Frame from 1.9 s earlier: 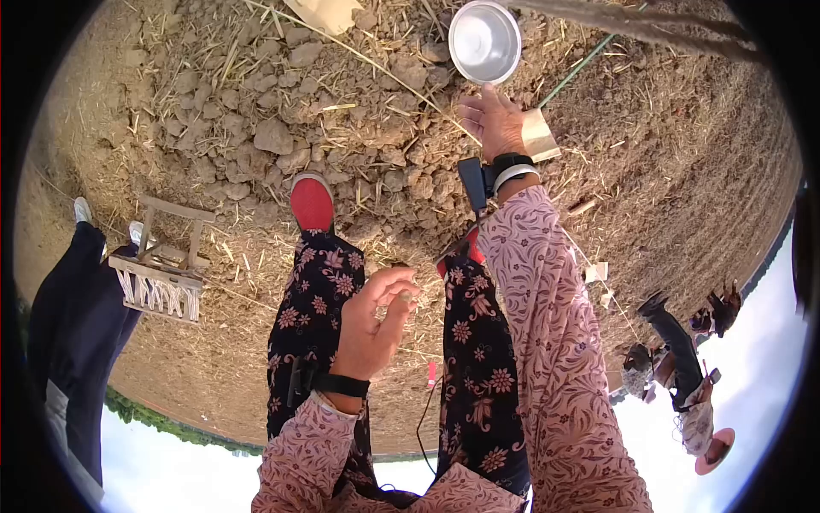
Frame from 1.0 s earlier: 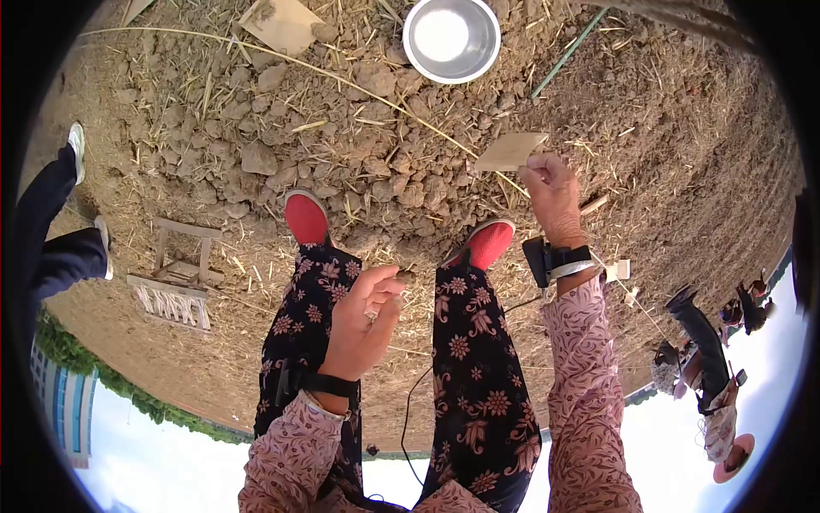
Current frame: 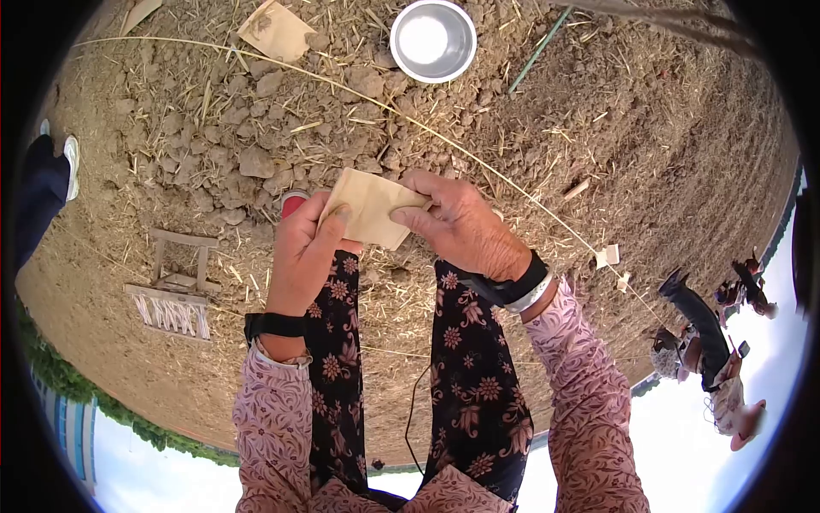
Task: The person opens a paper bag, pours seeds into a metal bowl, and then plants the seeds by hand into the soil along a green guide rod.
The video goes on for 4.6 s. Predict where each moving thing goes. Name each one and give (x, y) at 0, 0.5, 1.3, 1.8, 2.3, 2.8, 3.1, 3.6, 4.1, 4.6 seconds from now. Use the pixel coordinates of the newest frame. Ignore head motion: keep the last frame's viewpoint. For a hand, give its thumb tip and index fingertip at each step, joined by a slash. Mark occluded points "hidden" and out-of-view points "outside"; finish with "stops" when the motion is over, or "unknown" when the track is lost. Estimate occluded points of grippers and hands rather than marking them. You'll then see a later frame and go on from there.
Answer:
brown paper seed bag: (373, 208) (365, 215) (364, 240) (351, 221) (349, 223) (364, 240) (358, 274) (320, 241) (338, 233) (364, 237)
metal bowl: (433, 41) (433, 41) (433, 41) (433, 41) (433, 41) (433, 41) (433, 41) (433, 41) (437, 44) (370, 182)
pile of yellow seeds: hidden hidden hidden hidden hidden (376, 248) (361, 248) (337, 247) (345, 259) (364, 179)
left hand: (345, 207)/(359, 194) (317, 211)/(339, 207) (344, 224)/(357, 215) (332, 220)/(347, 212) (344, 224)/(357, 216) (384, 303)/(386, 202) (391, 268)/(397, 200) (341, 265)/(366, 197) (371, 278)/(358, 214) (382, 255)/(396, 237)
right hand: (401, 222)/(398, 202) (394, 227)/(387, 215) (388, 217)/(384, 219) (370, 234)/(363, 217) (367, 262)/(363, 248) (412, 289)/(408, 274) (413, 323)/(408, 304) (458, 170)/(439, 135) (441, 73)/(435, 79) (421, 204)/(430, 207)

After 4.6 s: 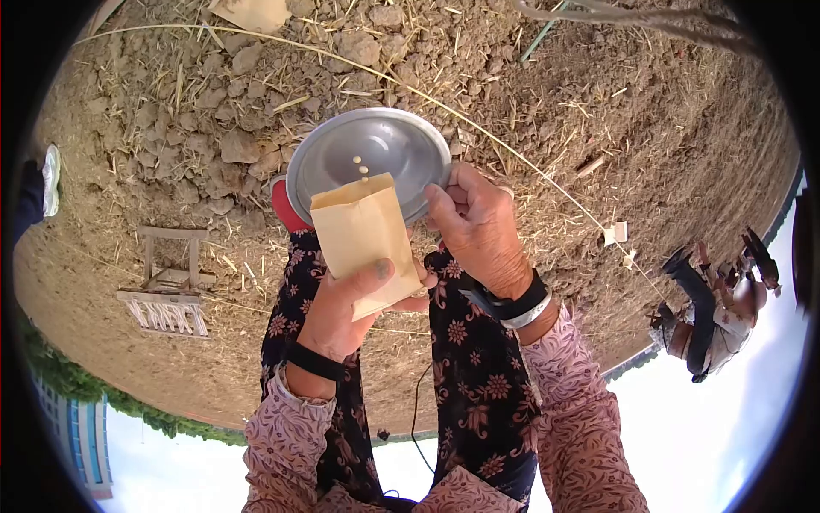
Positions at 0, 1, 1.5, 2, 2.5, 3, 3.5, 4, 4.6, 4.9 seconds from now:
brown paper seed bag: (365, 244) (381, 263) (381, 264) (392, 264) (380, 252) (297, 224) (293, 217) (282, 224) hidden hidden
metal bowl: (368, 167) (373, 191) (376, 191) (374, 193) (382, 183) (365, 207) (389, 196) (365, 236) (365, 237) (294, 213)
pile of yellow seeds: (361, 167) (372, 168) (375, 170) (374, 173) (382, 161) (362, 190) (389, 174) (363, 203) (364, 204) (300, 189)
left hand: (387, 263)/(402, 233) (367, 241)/(408, 243) (379, 263)/(409, 252) (387, 273)/(402, 252) (382, 266)/(389, 261) (298, 235)/(289, 211) (296, 239)/(306, 221) (300, 243)/(308, 228) (305, 257)/(315, 216) (276, 247)/(259, 217)
right hand: (430, 193)/(441, 195) (428, 215)/(442, 215) (426, 215)/(441, 215) (425, 213)/(440, 215) (430, 203)/(441, 205) (406, 207)/(415, 203) (438, 208)/(447, 206) (436, 240)/(434, 240) (439, 230)/(442, 220) (430, 218)/(430, 200)

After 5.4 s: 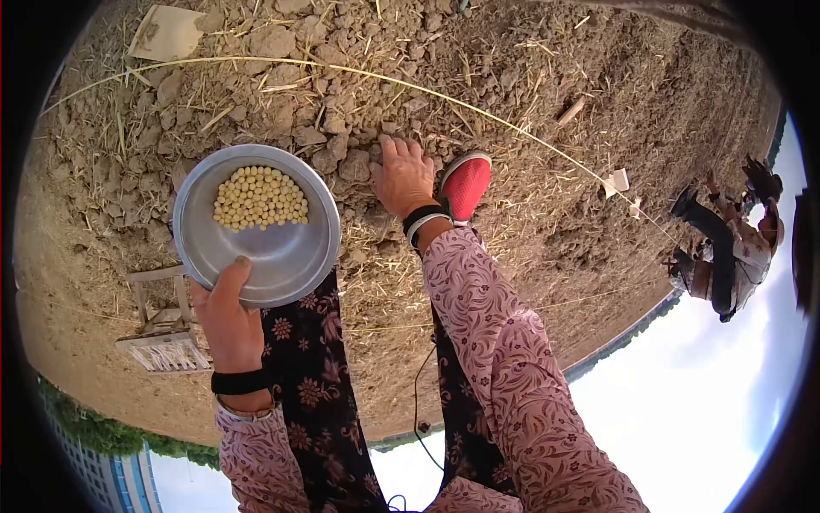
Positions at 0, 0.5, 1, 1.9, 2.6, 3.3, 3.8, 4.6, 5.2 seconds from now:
metal bowl: (256, 226) (259, 218) (261, 213) (260, 214) (262, 211) (267, 220) (282, 227) (331, 251) (298, 239)
green guide rod: (464, 5) (464, 5) (464, 5) outside (419, 73) stops
pile of yellow seeds: (260, 198) (263, 191) (265, 183) (264, 184) (266, 182) (270, 193) (285, 200) (331, 223) (300, 216)
left hand: (238, 262)/(221, 233) (236, 253)/(219, 228) (240, 246)/(222, 220) (239, 243)/(223, 219) (241, 244)/(223, 221) (247, 253)/(225, 229) (262, 259)/(245, 232) (302, 275)/(297, 256) (271, 269)/(261, 245)
right hand: (372, 167)/(386, 135) (378, 164)/(382, 122) (472, 82)/(468, 81) (464, 9)/(467, 17) (421, 137)/(428, 145) (391, 145)/(397, 150) (405, 175)/(407, 168) (358, 284)/(355, 276) (385, 143)/(389, 141)

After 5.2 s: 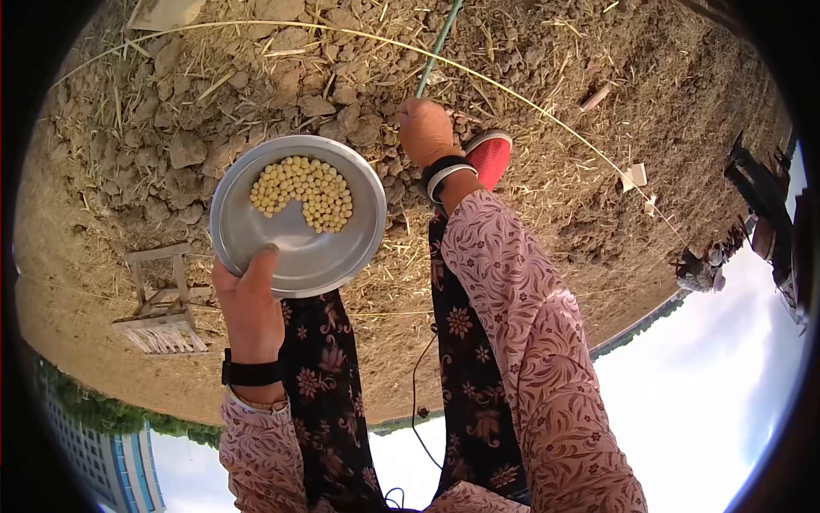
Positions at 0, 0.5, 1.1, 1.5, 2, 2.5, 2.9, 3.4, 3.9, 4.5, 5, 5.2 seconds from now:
metal bowl: (299, 215) (296, 214) (301, 214) (298, 212) (294, 208) (292, 205) (289, 205) (292, 204) (300, 199) (330, 188) (368, 175) (376, 175)
pile of yellow seeds: (302, 190) (301, 187) (304, 188) (304, 184) (301, 180) (299, 178) (296, 178) (298, 177) (308, 173) (337, 162) (352, 141) (362, 137)
left hand: (267, 248)/(257, 221) (265, 246)/(257, 218) (268, 248)/(258, 217) (267, 244)/(256, 214) (262, 242)/(251, 211) (260, 238)/(250, 208) (259, 237)/(248, 206) (260, 237)/(247, 205) (268, 229)/(252, 203) (297, 216)/(286, 194) (335, 198)/(331, 184) (342, 199)/(336, 177)
right hand: (399, 117)/(404, 116) (404, 117)/(409, 117) (416, 113)/(416, 106) (410, 115)/(410, 113) (414, 114)/(415, 113) (409, 110)/(409, 105) (411, 112)/(412, 110) (414, 111)/(418, 109) (455, 47)/(456, 46) (474, 41)/(471, 42) (409, 158)/(411, 142) (435, 158)/(434, 143)

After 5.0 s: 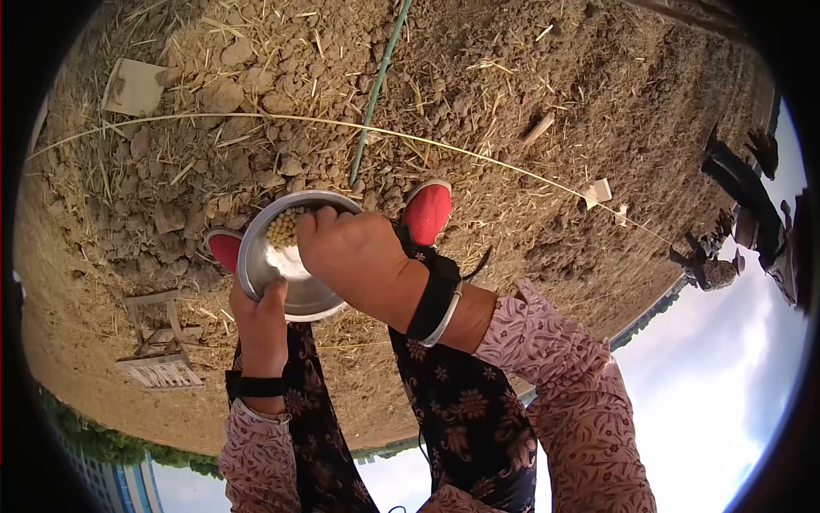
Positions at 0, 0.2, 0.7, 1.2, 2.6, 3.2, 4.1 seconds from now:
metal bowl: (301, 255) (306, 255) (291, 256) (287, 253) (274, 253) (277, 478) hidden
pile of yellow seeds: (286, 228) (293, 225) (294, 231) (290, 229) (279, 226) (270, 441) hidden
left hand: (277, 277)/(274, 265) (282, 278)/(277, 259) (260, 282)/(257, 257) (260, 278)/(255, 261) (248, 276)/(237, 252) outside/(214, 473) unknown
right hand: (327, 242)/(326, 230) (343, 243)/(339, 233) (399, 59)/(407, 58) (413, 63)/(411, 63) outside (515, 294)/(509, 285) (729, 412)/(729, 398)

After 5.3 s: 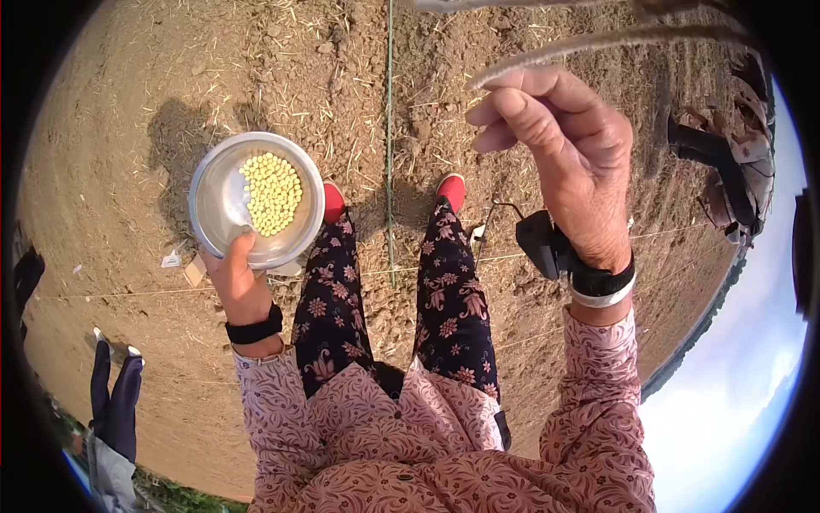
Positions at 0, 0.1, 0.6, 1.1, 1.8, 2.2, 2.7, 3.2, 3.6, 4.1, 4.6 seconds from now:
metal bowl: (256, 200) (271, 188) (303, 196) (303, 190) (302, 193) (304, 195) (327, 197) (347, 203) (335, 201) stops
pile of yellow seeds: (272, 192) (284, 181) (312, 192) (312, 186) (311, 190) (313, 192) (335, 192) (347, 191) stops
left hand: (244, 232)/(234, 210) (263, 220)/(248, 203) (300, 207)/(287, 208) (299, 200)/(286, 200) (298, 202)/(285, 202) (299, 204)/(287, 204) (317, 211)/(313, 204) (334, 212)/(331, 207) (325, 213)/(321, 207) stops
right hand: (513, 97)/(488, 78) (434, 135)/(429, 135) (382, 197)/(389, 200) (383, 100)/(388, 102) (384, 181)/(390, 182) (385, 173)/(391, 175) (381, 161)/(380, 159) (354, 205)/(352, 198) (377, 184)/(377, 180) (390, 175)/(391, 173) (385, 174)/(387, 174)

